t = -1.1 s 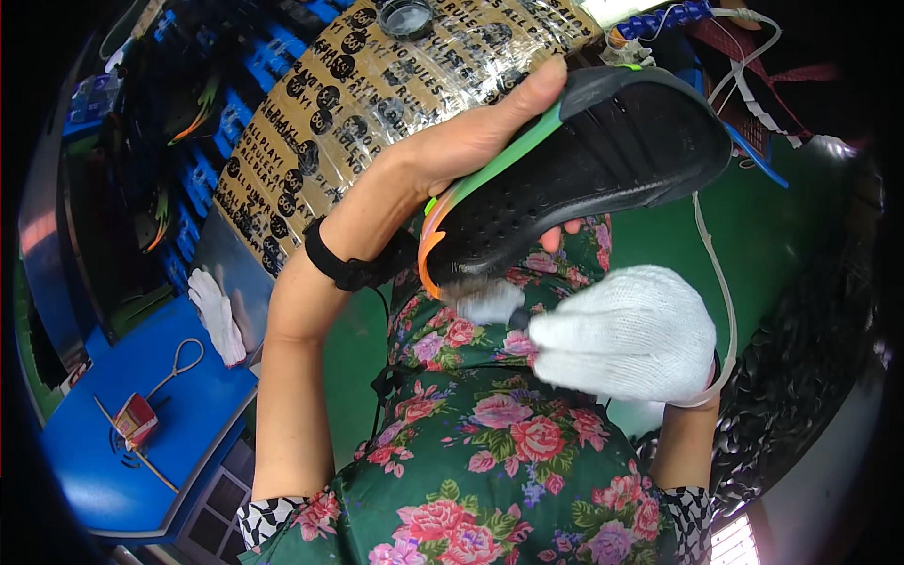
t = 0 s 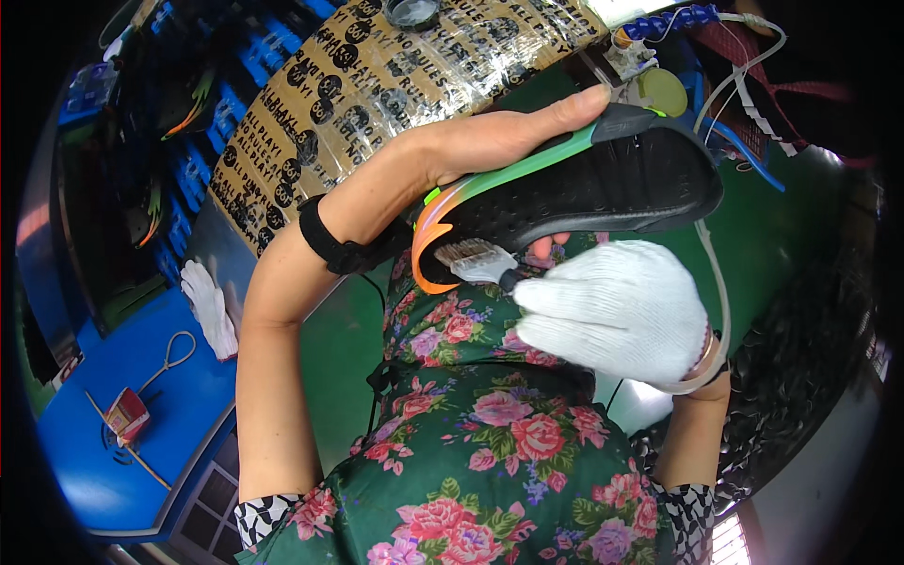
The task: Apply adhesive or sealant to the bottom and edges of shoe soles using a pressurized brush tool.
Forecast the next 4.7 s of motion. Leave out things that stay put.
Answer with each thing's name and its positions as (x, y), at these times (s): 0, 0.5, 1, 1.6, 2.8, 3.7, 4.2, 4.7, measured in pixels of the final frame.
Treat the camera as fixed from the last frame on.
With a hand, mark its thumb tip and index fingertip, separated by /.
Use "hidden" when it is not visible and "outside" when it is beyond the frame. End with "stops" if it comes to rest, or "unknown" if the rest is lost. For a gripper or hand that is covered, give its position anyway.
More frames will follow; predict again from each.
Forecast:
black shoe sole with green and orange trim: (565, 191) (569, 168) (559, 161) (562, 194) (541, 197) (543, 155) (502, 140) (507, 132)
glue brush with feed hose: (511, 280) (503, 328) (532, 286) (555, 275) (614, 190) (608, 242) (588, 168) (567, 153)
left hand: (602, 93)/(598, 170) (562, 51)/(591, 170) (520, 38)/(603, 159) (538, 69)/(547, 86) (481, 116)/(575, 149) (481, 130)/(552, 135) (449, 116)/(572, 128) (466, 130)/(560, 140)
right hand: (568, 350)/(533, 335) (564, 362)/(529, 350) (572, 340)/(548, 325) (585, 306)/(581, 283) (631, 235)/(638, 204) (613, 281)/(622, 258) (598, 246)/(607, 210) (585, 247)/(584, 192)

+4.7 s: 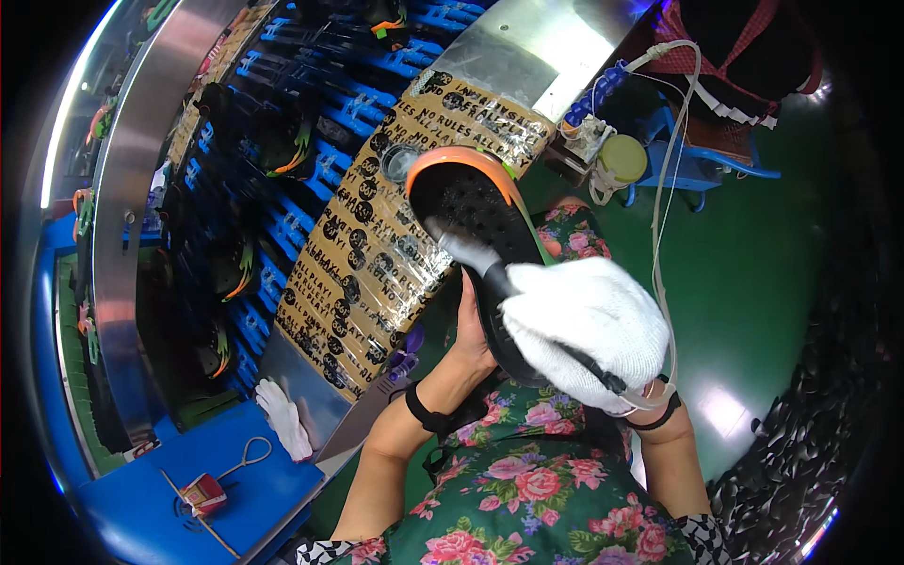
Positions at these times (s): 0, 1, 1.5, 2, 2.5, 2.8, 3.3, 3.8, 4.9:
black shoe sole with green and orange trim: (492, 254) (455, 213) (444, 206) (424, 218) (430, 228) (439, 221) (476, 228) (517, 237) (489, 233)
glue brush with feed hose: (500, 280) (496, 308) (505, 312) (527, 309) (513, 368) (509, 377) (505, 395) (512, 345) (495, 340)
left hand: (457, 263)/(538, 244) (418, 236)/(518, 184) (402, 233)/(489, 168) (385, 229)/(473, 177) (377, 227)/(497, 192) (383, 227)/(503, 198) (408, 218)/(520, 217) (447, 222)/(508, 229) (441, 215)/(510, 218)
right hand: (537, 339)/(510, 306) (531, 345)/(523, 327) (533, 351)/(525, 340) (543, 353)/(536, 337) (539, 378)/(535, 367) (532, 394)/(528, 382) (534, 413)/(517, 399) (544, 402)/(521, 390) (524, 374)/(512, 362)

